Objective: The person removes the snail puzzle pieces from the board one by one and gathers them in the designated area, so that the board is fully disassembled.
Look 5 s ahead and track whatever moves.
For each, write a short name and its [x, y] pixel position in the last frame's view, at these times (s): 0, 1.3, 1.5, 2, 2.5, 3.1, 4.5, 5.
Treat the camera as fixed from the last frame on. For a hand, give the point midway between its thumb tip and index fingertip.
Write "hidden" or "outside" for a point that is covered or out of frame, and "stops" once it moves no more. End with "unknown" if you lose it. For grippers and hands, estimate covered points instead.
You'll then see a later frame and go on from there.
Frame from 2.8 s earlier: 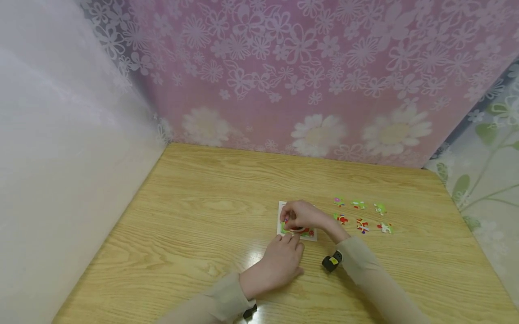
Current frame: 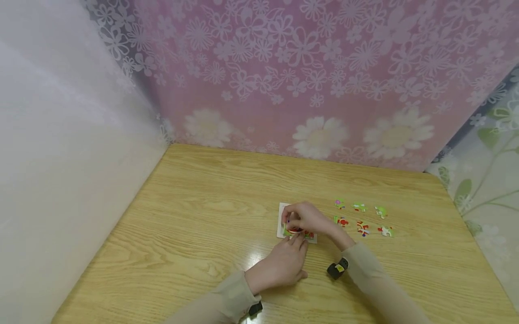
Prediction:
green puzzle piece with red patch: [286, 230] [288, 230] [288, 229] [292, 226] [293, 227] [302, 219] [337, 221] [343, 235]
thin wooden toothpick: hidden hidden hidden [291, 224] [295, 226] hidden [354, 217] [354, 219]
right hand: [290, 225] [292, 226] [292, 225] [293, 230] [296, 230] [302, 216] [346, 219] [351, 234]

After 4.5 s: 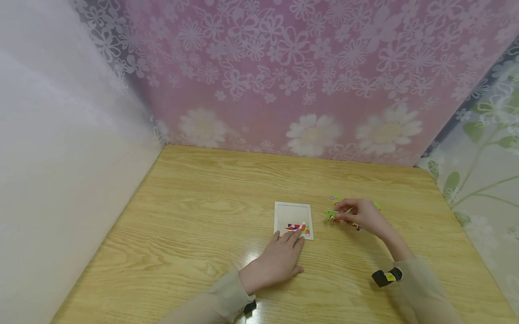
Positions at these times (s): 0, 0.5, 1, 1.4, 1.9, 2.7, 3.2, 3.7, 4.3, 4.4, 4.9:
green puzzle piece with red patch: [331, 216] [337, 230] stops
thin wooden toothpick: [347, 212] [347, 213] [347, 215] [347, 216] [306, 212] hidden hidden hidden hidden hidden hidden
left hand: [309, 252] [309, 251] [308, 252] [308, 253] [316, 255] [322, 260] stops
right hand: [340, 214] [344, 229] [344, 227] [338, 218] [310, 213] [294, 223] [296, 224] [300, 223] [302, 226] [304, 226] [303, 222]

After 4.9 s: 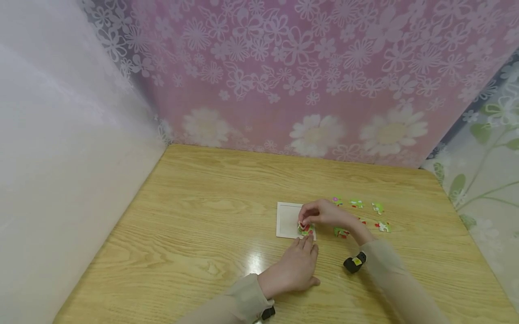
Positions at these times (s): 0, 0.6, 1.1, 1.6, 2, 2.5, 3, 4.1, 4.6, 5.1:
red and purple striped puzzle piece: [303, 228] [300, 227] [300, 226] [296, 220] [305, 214] [330, 211] [355, 222] [365, 242] stops
thin wooden toothpick: hidden hidden hidden hidden hidden hidden [369, 218] [362, 226] [334, 217] [310, 224]
right hand: [306, 222] [300, 222] [300, 222] [299, 216] [308, 209] [333, 206] [357, 216] [365, 226] [335, 218] [313, 222]

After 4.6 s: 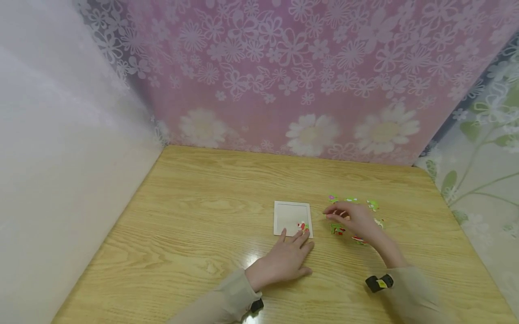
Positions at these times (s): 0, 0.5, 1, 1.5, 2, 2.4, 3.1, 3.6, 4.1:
red, white and green puzzle piece: [303, 227] [305, 229] [306, 229] [306, 229] [307, 228] [313, 221] [352, 212] [385, 237] [384, 240]
thin wooden toothpick: [330, 214] [307, 222] [307, 222] [314, 218] [322, 215] [329, 212] [364, 208] [399, 230] hidden
left hand: [318, 256] [317, 257] [312, 253] [291, 240] [284, 241] [284, 240] unknown
right hand: [331, 215] [309, 220] [309, 223] [310, 228] [313, 224] [319, 214] [357, 207] [389, 228] [385, 233]

